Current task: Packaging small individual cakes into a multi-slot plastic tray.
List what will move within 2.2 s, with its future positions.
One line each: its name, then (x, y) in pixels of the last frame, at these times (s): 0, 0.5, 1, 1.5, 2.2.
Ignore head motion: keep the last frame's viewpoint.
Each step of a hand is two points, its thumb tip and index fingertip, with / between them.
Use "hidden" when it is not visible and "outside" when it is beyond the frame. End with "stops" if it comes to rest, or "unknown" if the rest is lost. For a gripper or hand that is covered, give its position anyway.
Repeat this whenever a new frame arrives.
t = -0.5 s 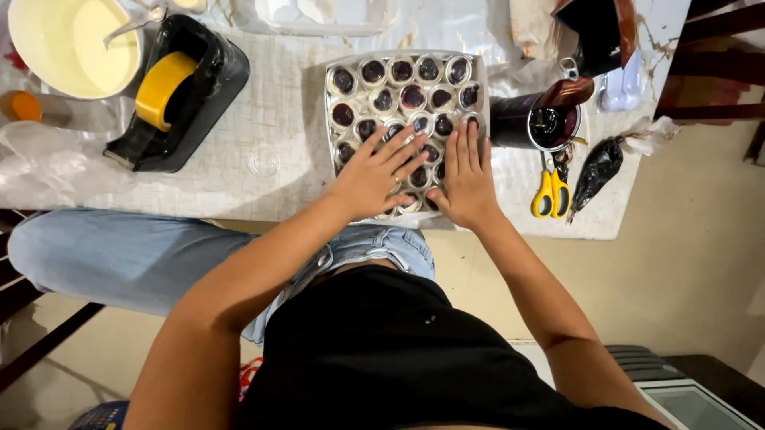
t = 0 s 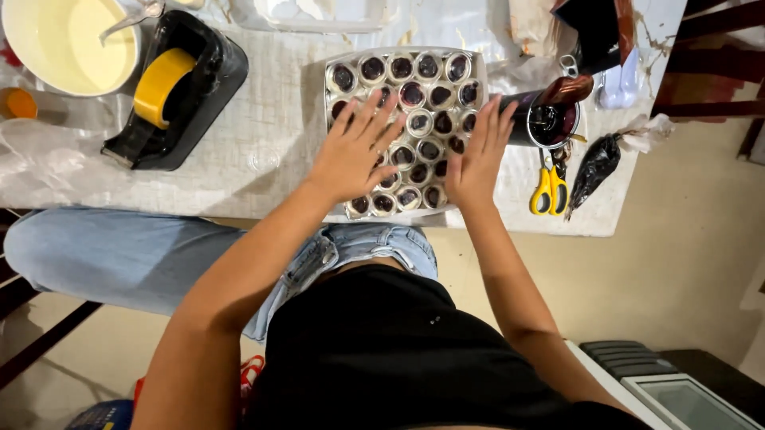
left hand: (399, 168)/(404, 113) (406, 186)/(420, 138) (405, 185)/(409, 138) (394, 173)/(397, 128) (390, 176)/(378, 121)
right hand: (440, 156)/(476, 104) (417, 147)/(434, 104) (399, 164)/(425, 119) (398, 175)/(401, 133) (395, 168)/(404, 119)

